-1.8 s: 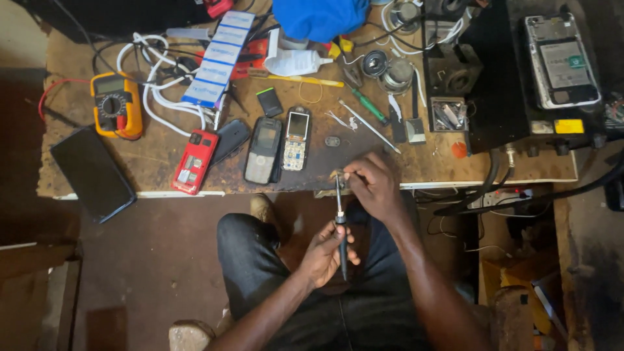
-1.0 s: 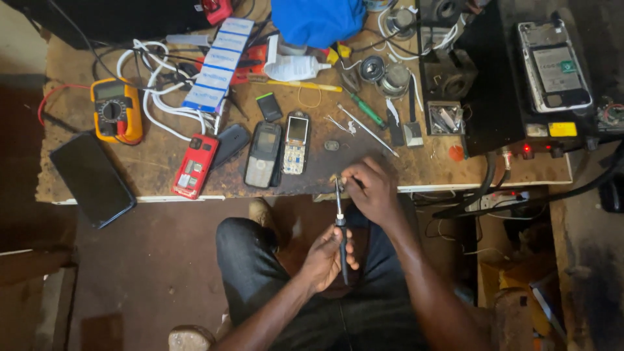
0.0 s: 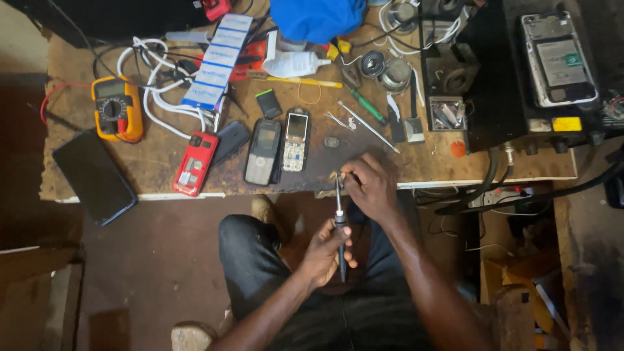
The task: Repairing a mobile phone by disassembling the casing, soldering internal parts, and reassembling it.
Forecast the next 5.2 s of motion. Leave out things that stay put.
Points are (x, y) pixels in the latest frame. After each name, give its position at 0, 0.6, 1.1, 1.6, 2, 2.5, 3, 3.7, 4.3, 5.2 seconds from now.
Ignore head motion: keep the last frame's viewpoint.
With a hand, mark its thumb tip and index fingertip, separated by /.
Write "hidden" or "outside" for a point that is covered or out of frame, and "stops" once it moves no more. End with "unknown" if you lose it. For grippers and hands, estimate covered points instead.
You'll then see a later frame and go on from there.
soldering iron with black handle: (340, 225) (339, 227) (339, 228) (340, 225) (340, 223) (338, 227) (339, 226) (336, 227) (333, 219) (416, 162)
half razor blade: hidden hidden hidden hidden (344, 174) (344, 177) hidden hidden (383, 156) (383, 156)
left hand: (349, 230)/(343, 231) (349, 232)/(345, 229) (346, 230)/(345, 230) (345, 229)/(347, 231) (335, 224)/(348, 231) (342, 229)/(338, 232) (337, 228)/(347, 231) (340, 230)/(339, 233) (339, 230)/(339, 222) (346, 163)/(335, 154)
right hand: (349, 174)/(346, 175) (347, 175)/(345, 174) (345, 174)/(345, 174) (347, 173)/(343, 173) (350, 173)/(348, 173) (350, 179)/(348, 177) (350, 175)/(347, 176) (359, 165)/(359, 157) (410, 202)/(398, 201) (421, 171)/(418, 150)

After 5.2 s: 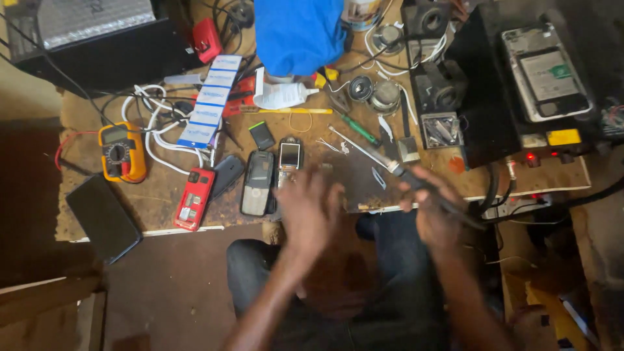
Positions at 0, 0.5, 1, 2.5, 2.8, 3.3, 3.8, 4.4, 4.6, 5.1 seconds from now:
soldering iron with black handle: (413, 181) (400, 184) (392, 197) (360, 183) stops
small oval phone speaker: (327, 169) (328, 175) (329, 181) (332, 199) (334, 199) (334, 200) (331, 201) (334, 201) (331, 203) (336, 200)
left hand: (341, 187)/(330, 178) (330, 172)/(329, 168) (332, 185)/(325, 180) (336, 206)/(333, 199) (336, 206)/(334, 199) (335, 205)/(334, 197) (337, 207)/(330, 198) (334, 197)/(339, 195) (327, 192)/(337, 193) (334, 199)/(335, 193)
right hand: (418, 192)/(415, 169) (402, 189)/(399, 172) (391, 204)/(393, 190) (349, 194)/(351, 177) stops

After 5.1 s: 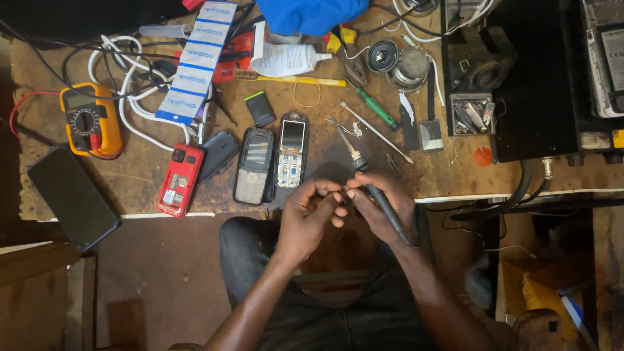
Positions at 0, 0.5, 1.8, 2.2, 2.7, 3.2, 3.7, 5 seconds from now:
small oval phone speaker: (339, 197) (339, 195) hidden hidden hidden (333, 199) (325, 198) (327, 199)

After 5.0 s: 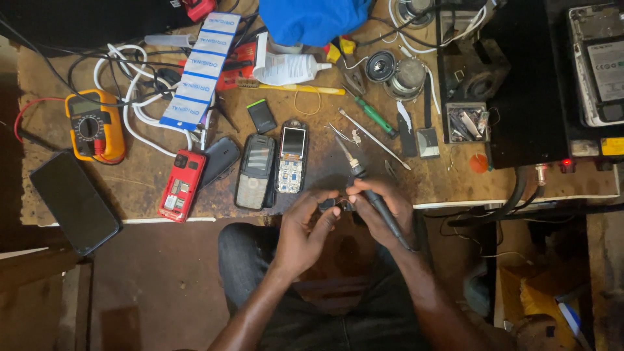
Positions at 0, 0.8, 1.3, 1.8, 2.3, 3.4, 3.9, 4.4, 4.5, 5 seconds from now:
soldering iron with black handle: (367, 187) (416, 178) (416, 182) (418, 183) (428, 181) (423, 200) (412, 206) stops
small oval phone speaker: (328, 204) hidden hidden hidden hidden hidden (326, 179) stops
short thin white wire: (338, 132) (338, 132) hidden hidden hidden (335, 158) (333, 167) stops
left hand: (337, 208)/(336, 192) (339, 161)/(342, 152) (342, 145)/(346, 140) (336, 151)/(343, 143) (338, 145)/(336, 142) (336, 158)/(341, 153) (326, 167)/(333, 162) stops
right hand: (354, 197)/(358, 181) (415, 189)/(419, 165) (411, 191)/(415, 168) (413, 191)/(417, 169) (428, 189)/(433, 166) (413, 195)/(421, 190) (406, 205)/(414, 200) stops

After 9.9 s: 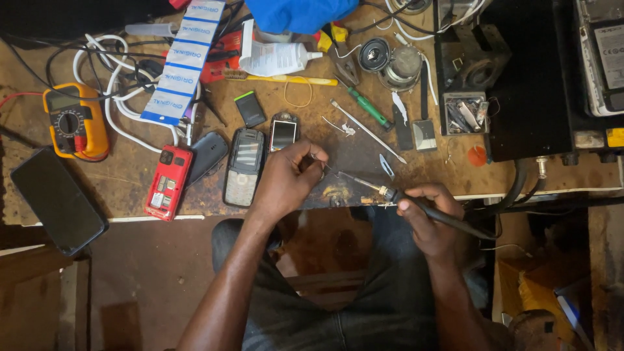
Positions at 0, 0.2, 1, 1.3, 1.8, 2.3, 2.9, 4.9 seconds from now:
soldering iron with black handle: (409, 201) (409, 201) (409, 201) (409, 201) (409, 200) (424, 193) (423, 195) (507, 204)
short thin white wire: (325, 164) (325, 164) (326, 164) (325, 163) (325, 163) (335, 146) stops
left hand: (317, 166)/(325, 159) (317, 166)/(325, 159) (317, 167)/(324, 160) (316, 167)/(324, 161) (318, 166)/(325, 160) (333, 154)/(341, 147) (301, 187)/(303, 181) unknown
right hand: (402, 199)/(409, 193) (401, 199)/(409, 192) (401, 199)/(408, 192) (402, 198)/(409, 193) (402, 198)/(409, 193) (426, 191)/(430, 187) (424, 193)/(430, 187) (506, 195)/(515, 190)

